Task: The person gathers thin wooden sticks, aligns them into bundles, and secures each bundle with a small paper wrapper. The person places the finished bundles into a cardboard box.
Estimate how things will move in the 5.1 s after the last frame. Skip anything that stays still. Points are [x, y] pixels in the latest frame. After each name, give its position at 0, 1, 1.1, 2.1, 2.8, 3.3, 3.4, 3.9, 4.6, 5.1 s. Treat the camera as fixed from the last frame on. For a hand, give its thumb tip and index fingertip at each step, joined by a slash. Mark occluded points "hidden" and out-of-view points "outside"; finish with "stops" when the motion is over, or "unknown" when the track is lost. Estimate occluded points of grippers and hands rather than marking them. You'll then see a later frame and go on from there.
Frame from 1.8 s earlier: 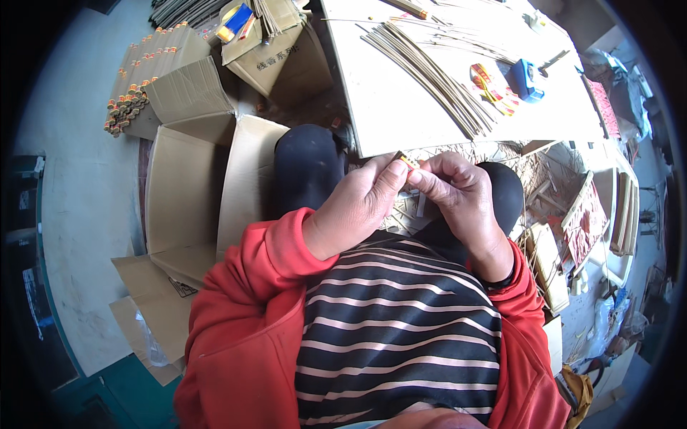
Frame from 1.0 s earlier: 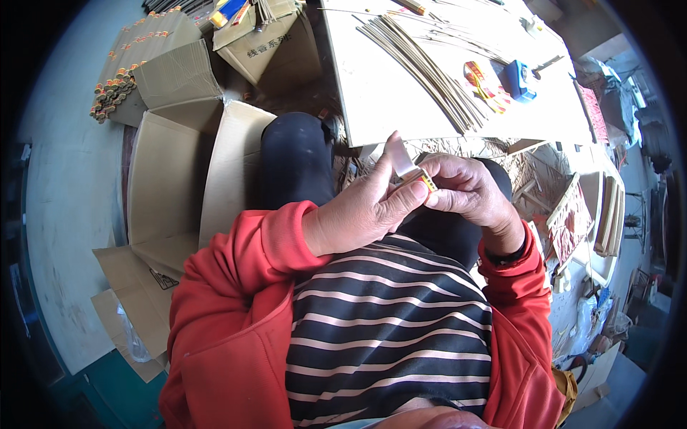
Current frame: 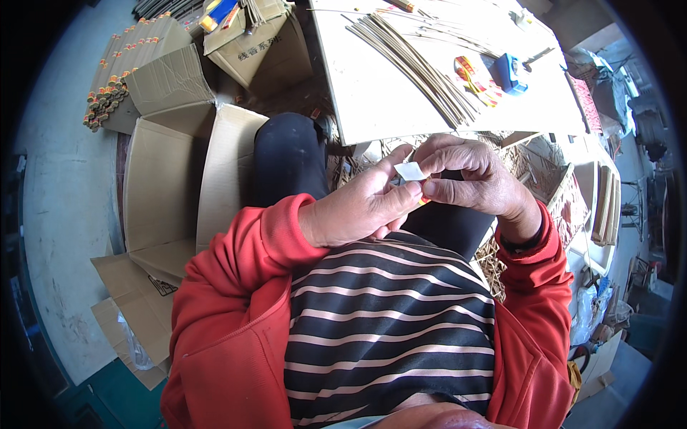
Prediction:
bundle of thin wooden sticks: [401, 196] [385, 206] [383, 202] [372, 197] [382, 181] [379, 170] [376, 170] [379, 168] stops
red and yellow paper wrapper: [415, 182] [414, 187] [412, 180] [408, 154] [412, 149] [405, 140] stops
left hand: [417, 186]/[413, 156] [409, 171]/[415, 165] [406, 164]/[403, 152] [401, 150]/[411, 163] [414, 145]/[412, 156] [406, 136]/[405, 157] stops
right hand: [427, 194]/[415, 181] [454, 183]/[439, 176] [470, 161]/[449, 152] [414, 163]/[408, 152] [441, 143]/[433, 139] [513, 80]/[516, 85] [510, 78]/[513, 84] [518, 86]/[515, 84] [518, 95]/[518, 95] [519, 95]/[517, 97]

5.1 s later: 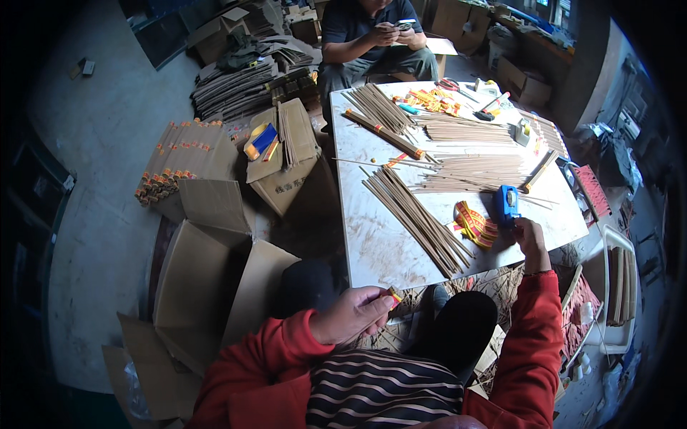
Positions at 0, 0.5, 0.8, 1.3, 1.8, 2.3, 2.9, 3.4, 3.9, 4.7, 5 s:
bundle of thin wooden sticks: [370, 320] [375, 312] [354, 314] [357, 300] [370, 299] [367, 301] [370, 304] [364, 308] [351, 334] [340, 335] [338, 338]
red and yellow paper wrapper: [393, 297] [394, 296] [379, 283] [372, 290] [380, 291] [383, 289] [384, 291] [381, 297] [381, 305] [376, 302] [375, 304]
left hand: [391, 299]/[391, 314] [392, 297]/[392, 312] [378, 287]/[381, 299] [378, 304]/[378, 302] [383, 304]/[386, 290] [385, 305]/[386, 300] [381, 307]/[386, 300] [384, 315]/[382, 315] [372, 299]/[382, 315] [364, 286]/[381, 314] [360, 288]/[378, 315]
right hand: [518, 218]/[517, 221] [516, 220]/[514, 222] [520, 216]/[516, 218] [385, 307]/[384, 304] [384, 303]/[386, 300] [388, 307]/[394, 283] [388, 297]/[397, 284] [383, 303]/[397, 280] [385, 311]/[392, 281] [384, 314]/[385, 277] [384, 316]/[383, 276]

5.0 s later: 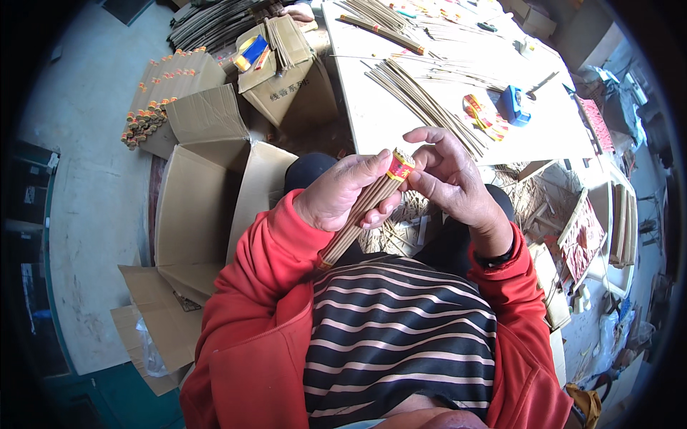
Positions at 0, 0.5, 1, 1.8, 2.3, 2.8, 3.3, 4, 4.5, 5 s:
bundle of thin wooden sticks: [361, 212] [351, 152] [387, 136] [373, 123] [234, 104] [214, 211] [274, 214] stops
red and yellow paper wrapper: [400, 167] outside [347, 23] outside [229, 102] [207, 156] [282, 183] [275, 182] stops
left hand: [384, 148]/[404, 182] outside [370, 7]/[383, 24] [360, 61]/[381, 86] [195, 74]/[220, 62] [214, 201]/[215, 199] [280, 216]/[279, 216] [298, 223]/[298, 220] [301, 223]/[300, 222] [259, 188]/[260, 188]
right hand: [412, 180]/[407, 137] [343, 201]/[330, 144] [376, 175]/[386, 161] [386, 166]/[375, 176] [370, 146]/[358, 146] [357, 150]/[357, 153] [312, 153]/[323, 155] [315, 157]/[326, 161] [320, 158]/[330, 162] [342, 165]/[346, 168]

